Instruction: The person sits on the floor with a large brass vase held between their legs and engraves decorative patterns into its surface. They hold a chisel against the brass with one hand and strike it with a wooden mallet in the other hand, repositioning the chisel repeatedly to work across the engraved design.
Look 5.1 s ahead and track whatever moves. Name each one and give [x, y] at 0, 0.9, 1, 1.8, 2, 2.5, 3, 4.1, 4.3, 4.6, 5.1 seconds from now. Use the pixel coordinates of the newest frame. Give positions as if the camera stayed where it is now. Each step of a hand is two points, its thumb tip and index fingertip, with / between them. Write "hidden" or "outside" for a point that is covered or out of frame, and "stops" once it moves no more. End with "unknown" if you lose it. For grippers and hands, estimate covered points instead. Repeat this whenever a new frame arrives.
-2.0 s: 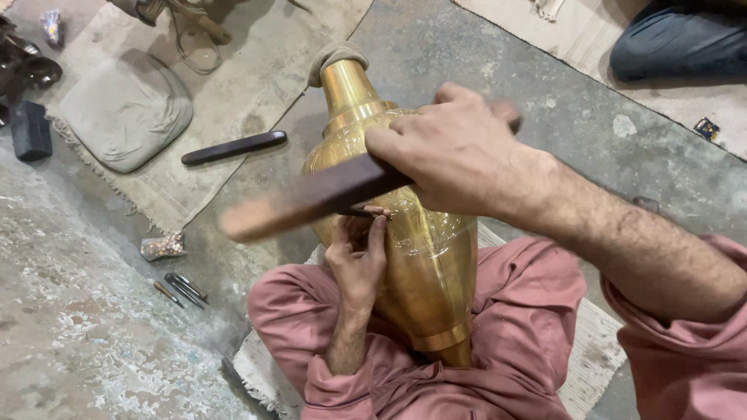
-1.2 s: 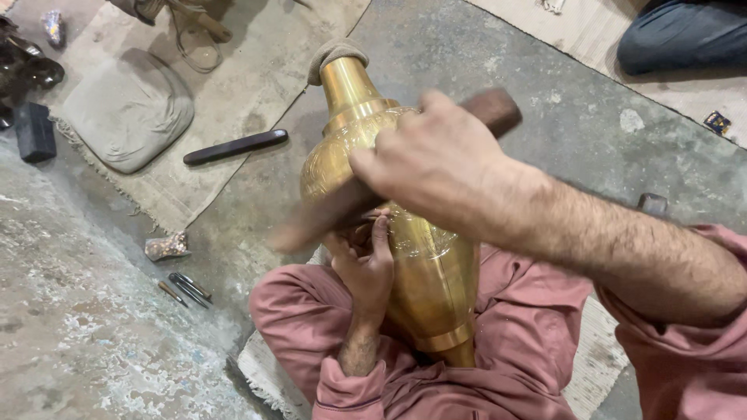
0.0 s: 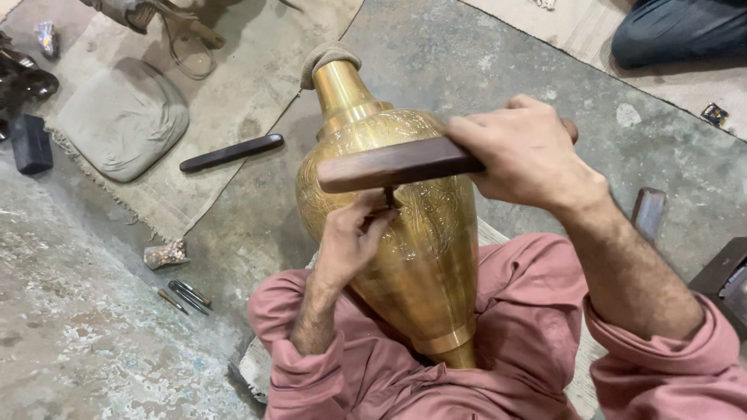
dark wooden mallet stick with worn pale end: [444, 155] [498, 234] [487, 238] [503, 210] [500, 190] [471, 144] [410, 160] [417, 185] [426, 206] [411, 207] [430, 158]
small dark metal chisel: [390, 197] [433, 222] [427, 206] [424, 208] [417, 198] [379, 195] [356, 218] [362, 247] [371, 267] [372, 244] [374, 209]
left hand: [387, 214]/[387, 188] [387, 233]/[437, 212] [398, 226]/[433, 200] [403, 222]/[428, 198] [396, 216]/[419, 190] [385, 218]/[378, 186] [376, 224]/[365, 214] [385, 233]/[360, 232] [388, 237]/[371, 230] [387, 233]/[369, 221] [389, 219]/[379, 204]
right hand: [450, 164]/[457, 145] [493, 252]/[507, 238] [489, 263]/[499, 242] [503, 221]/[518, 208] [510, 204]/[522, 191] [498, 175]/[509, 154] [445, 157]/[447, 144] [419, 181]/[439, 164] [408, 206]/[416, 186] [405, 204]/[421, 184] [440, 150]/[453, 137]

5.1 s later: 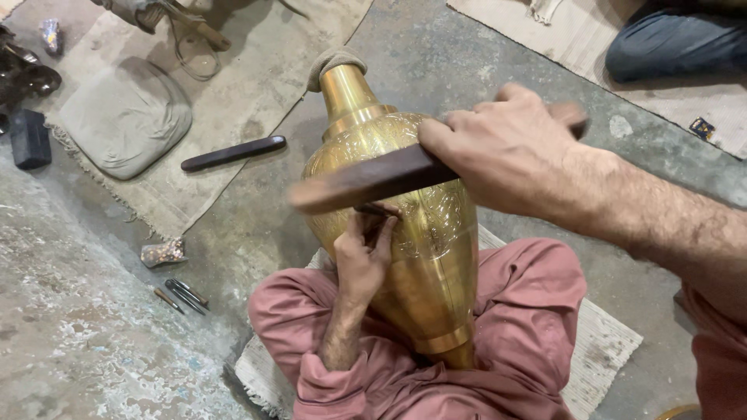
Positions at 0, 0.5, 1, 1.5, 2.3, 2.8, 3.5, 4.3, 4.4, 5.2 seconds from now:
dark wooden mallet stick with worn pale end: [434, 160] [444, 158] [446, 178] [469, 149] [370, 172] [411, 181] [422, 228] [459, 218] [438, 253] [525, 197]
small dark metal chisel: [376, 210] [375, 223] [368, 219] [362, 215] [364, 217] [372, 232] hidden hidden [358, 250] [430, 193]
left hand: [390, 221]/[381, 205] [393, 223]/[383, 212] [394, 231]/[377, 221] [381, 223]/[361, 198] [385, 225]/[375, 213] [390, 229]/[376, 222] [388, 240]/[364, 231] [392, 237]/[370, 233] [381, 231]/[358, 227] [417, 216]/[433, 180]
right hand: [444, 152]/[457, 140] [446, 156]/[454, 141] [426, 179]/[446, 162] [476, 146]/[484, 135] [402, 163]/[402, 158] [387, 188]/[403, 176] [403, 216]/[422, 199] [417, 228]/[433, 205] [432, 225]/[435, 212] [498, 225]/[513, 209]

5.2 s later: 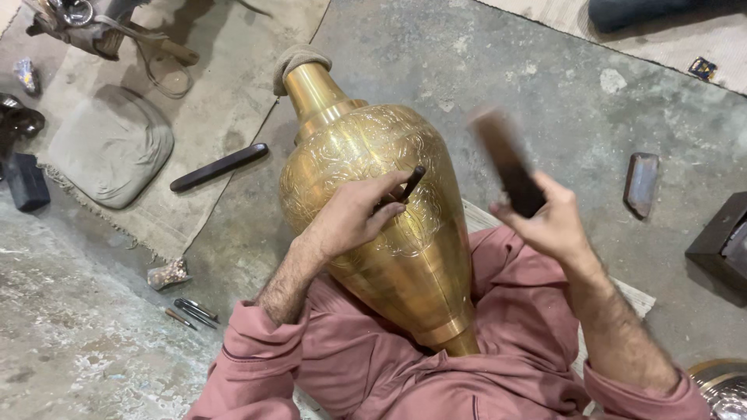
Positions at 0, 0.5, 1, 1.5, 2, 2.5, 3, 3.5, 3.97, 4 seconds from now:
dark wooden mallet stick with worn pale end: [514, 173] [493, 181] [542, 211] [500, 240] [534, 239] [476, 220] [468, 157] [468, 150] [469, 143] [466, 133]
small dark metal chisel: [411, 184] [419, 190] [428, 204] [429, 219] [428, 220] [396, 189] [392, 190] stops
left hand: [401, 209]/[412, 171] [402, 213]/[418, 181] [404, 220]/[429, 197] [402, 228]/[430, 211] [394, 225]/[432, 212] [395, 212]/[398, 182] [389, 211]/[389, 186] [385, 214]/[391, 182] [388, 213]/[386, 186] [388, 214]/[384, 186]
right hand: [489, 205]/[503, 186] [495, 201]/[506, 179] [496, 230]/[510, 223] [501, 249]/[511, 237] [495, 243]/[507, 234] [494, 244]/[500, 224] [475, 165]/[487, 146] [477, 171]/[484, 155] stops

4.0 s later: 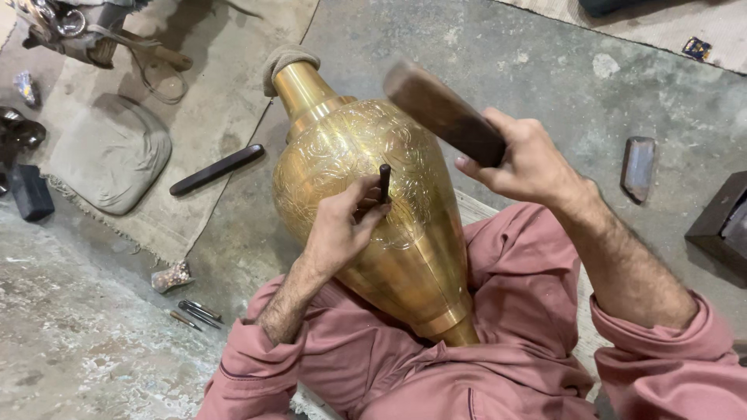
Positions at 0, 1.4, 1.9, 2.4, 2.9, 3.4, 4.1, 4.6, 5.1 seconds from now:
dark wooden mallet stick with worn pale end: [458, 124] [495, 217] [441, 172] [362, 154] [329, 149] [337, 152] [330, 154] [389, 156] [387, 178]
small dark metal chisel: [384, 184] [425, 218] [342, 211] [349, 210] [348, 208] [346, 205] [349, 210] [358, 213] [365, 235]
left hand: [383, 208]/[378, 181] [381, 230]/[426, 211] [365, 221]/[350, 204] [363, 218]/[344, 198] [367, 217]/[346, 195] [369, 214]/[349, 196] [369, 219]/[345, 200] [373, 220]/[355, 206] [381, 226]/[356, 218]
right hand: [472, 157]/[480, 143] [483, 217]/[498, 204] [463, 179]/[472, 166] [376, 149]/[375, 137] [372, 154]/[366, 131] [381, 142]/[381, 133] [388, 148]/[379, 134] [383, 153]/[384, 140] [371, 180]/[378, 165]

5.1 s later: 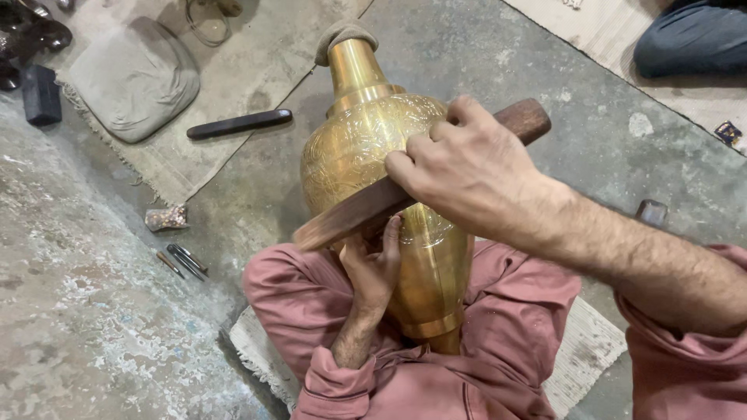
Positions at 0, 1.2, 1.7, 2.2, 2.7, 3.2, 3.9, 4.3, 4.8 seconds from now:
dark wooden mallet stick with worn pale end: [420, 176] [451, 145] [422, 151] [405, 141] [414, 156] [449, 162] [442, 175] [440, 174] [468, 163]
small dark metal chisel: [376, 226] [380, 196] [383, 195] [385, 194] [385, 201] [386, 204] [378, 234] [382, 216] [379, 210]
left hand: [394, 222]/[372, 208] [394, 210]/[384, 184] [393, 211]/[382, 185] [395, 212]/[390, 194] [394, 216]/[383, 188] [397, 215]/[388, 195] [398, 219]/[388, 202] [394, 223]/[379, 205] [396, 221]/[382, 205]
right hand: [405, 175]/[415, 161] [467, 156]/[477, 137] [441, 151]/[444, 138] [440, 160]/[449, 138] [454, 161]/[461, 150] [453, 160]/[459, 148] [454, 169]/[457, 160] [452, 172]/[444, 161] [491, 156]/[485, 151]

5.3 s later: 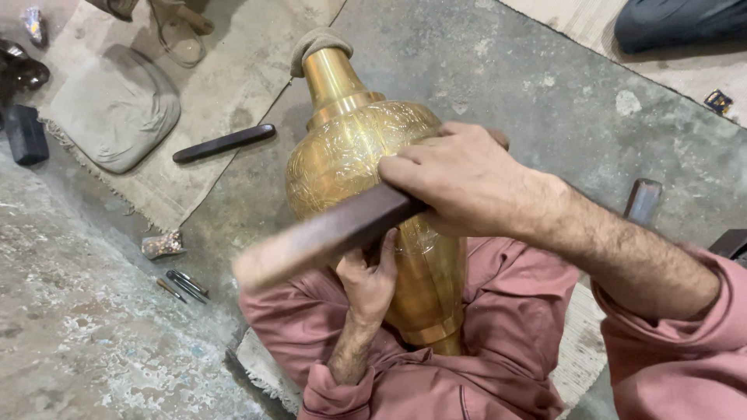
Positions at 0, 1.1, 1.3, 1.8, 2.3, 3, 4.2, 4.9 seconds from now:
dark wooden mallet stick with worn pale end: [379, 208] [541, 182] [543, 209] [512, 256] [527, 228] [536, 174] [429, 200] [466, 180]
small dark metal chisel: [371, 250] [423, 207] [429, 213] [440, 236] [436, 216] [414, 206] hidden [371, 226]
left hand: [389, 235]/[375, 223] [408, 228]/[425, 198] [408, 234]/[433, 205] [398, 241]/[444, 227] [405, 229]/[443, 209] [401, 226]/[416, 194] [388, 236]/[369, 226] [388, 236]/[374, 215]
right hand: [411, 190]/[406, 177] [498, 205]/[513, 191] [496, 227]/[508, 213] [492, 248]/[500, 241] [479, 243]/[493, 233] [501, 210]/[516, 192] [417, 199]/[428, 188] [487, 184]/[482, 167]

